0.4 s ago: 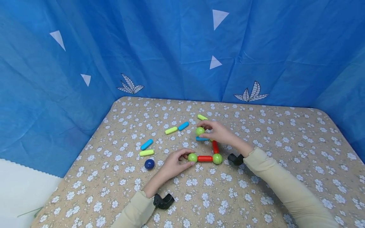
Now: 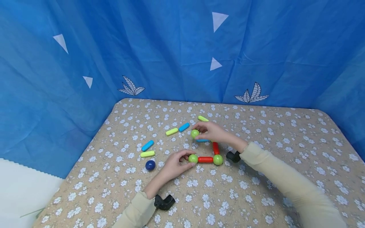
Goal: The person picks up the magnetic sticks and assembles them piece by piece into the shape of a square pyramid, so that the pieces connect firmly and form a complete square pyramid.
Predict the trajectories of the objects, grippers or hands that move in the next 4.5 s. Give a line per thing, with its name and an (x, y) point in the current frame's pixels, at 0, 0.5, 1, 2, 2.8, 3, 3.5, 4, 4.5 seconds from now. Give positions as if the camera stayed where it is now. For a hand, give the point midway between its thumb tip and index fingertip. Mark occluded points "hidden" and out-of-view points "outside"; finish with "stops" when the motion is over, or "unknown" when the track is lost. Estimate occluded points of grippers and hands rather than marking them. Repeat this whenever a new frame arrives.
left hand: (195, 160) (196, 160) (196, 160) (196, 160) (195, 160) (195, 160) (195, 161) (193, 159) (170, 126)
right hand: (193, 134) (191, 140) (191, 141) (193, 141) (205, 139) (212, 138) (216, 139) stops

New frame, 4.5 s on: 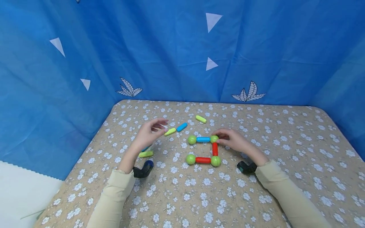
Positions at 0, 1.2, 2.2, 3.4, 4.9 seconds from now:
lime green magnetic stick: (170, 132) (174, 130) (188, 146) stops
left hand: (167, 126) (174, 133) (187, 144) (191, 149) (166, 147)

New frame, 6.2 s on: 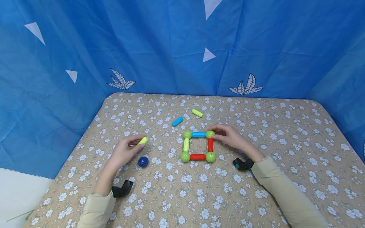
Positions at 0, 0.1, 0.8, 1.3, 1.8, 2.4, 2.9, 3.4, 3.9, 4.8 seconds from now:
green magnetic ball: (187, 135) (187, 135) (187, 135) (187, 135) (187, 135) (187, 135) (184, 145) (186, 156) (188, 160) (188, 161)
lime green magnetic stick: (186, 144) (186, 144) (186, 144) (186, 144) (186, 144) (188, 144) (188, 154) (198, 160) (201, 162) (201, 161)
lime green magnetic stick: (142, 141) (146, 141) (176, 144) (183, 149) (184, 149) (184, 149) (195, 160) (210, 158) stops
left hand: (143, 143) (147, 142) (177, 144) (186, 151) (184, 142) (191, 133) (187, 143) (188, 158) (189, 161) (140, 136)

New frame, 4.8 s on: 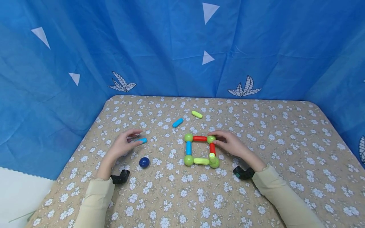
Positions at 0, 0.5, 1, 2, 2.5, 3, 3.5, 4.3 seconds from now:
blue magnetic stick: (141, 141) (140, 140) (142, 140) (174, 142) (191, 151) stops
left hand: (141, 136) (142, 141) (144, 140) (174, 144) (191, 153) (191, 154) (191, 154) (190, 152)
right hand: (210, 139) (210, 139) (210, 139) (210, 139) (210, 139) (210, 139) (214, 146) (211, 159)

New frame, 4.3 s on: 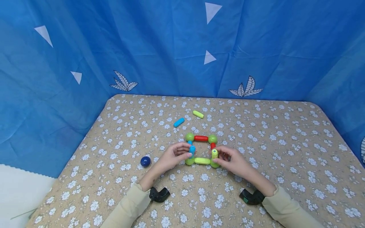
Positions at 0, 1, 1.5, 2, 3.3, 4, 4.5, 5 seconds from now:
green magnetic ball: (190, 161) (190, 163) (207, 170) (216, 167) stops
lime green magnetic stick: (202, 161) (203, 161) (214, 158) (217, 151) stops
lime green magnetic stick: (214, 155) (214, 153) (219, 144) (214, 139) stops
blue magnetic stick: (192, 151) (191, 154) (207, 161) (214, 159) stops
blue magnetic stick: (179, 122) (179, 122) (179, 122) (179, 122) (179, 122) (179, 123) (183, 122) (187, 128)
left hand: (191, 151) (189, 139) (186, 157) (191, 165) (189, 151) (181, 120) (184, 122) (187, 129)
right hand: (212, 159) (214, 163) (220, 148) (216, 142) stops

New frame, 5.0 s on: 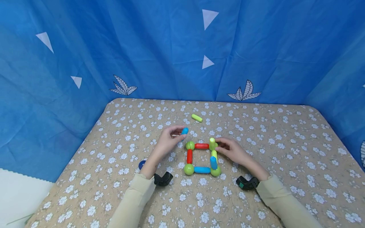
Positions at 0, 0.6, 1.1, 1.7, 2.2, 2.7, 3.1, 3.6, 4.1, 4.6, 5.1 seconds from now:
green magnetic ball: (216, 171) (216, 171) (216, 171) (216, 171) (216, 171) (218, 173) (222, 159) (217, 148) stops
lime green magnetic stick: (214, 155) (214, 155) (214, 155) (214, 155) (214, 155) (213, 156) (211, 150) (207, 145) stops
lime green magnetic stick: (212, 142) (212, 142) (212, 142) (212, 142) (212, 142) (211, 145) (203, 140) (197, 139) stops
blue magnetic stick: (214, 163) (214, 163) (214, 163) (214, 163) (214, 163) (215, 166) (220, 154) (217, 143) stops
blue magnetic stick: (185, 132) (186, 156) (189, 160) (188, 160) (188, 160) (190, 167) (203, 170) (213, 166) stops
left hand: (185, 133) (186, 155) (190, 162) (186, 154) (190, 144) (190, 151) (189, 159) (193, 165) (185, 133) (195, 113) (198, 118)
right hand: (214, 146) (214, 146) (214, 146) (218, 145) (217, 168) (214, 174) (219, 158) (218, 146) stops

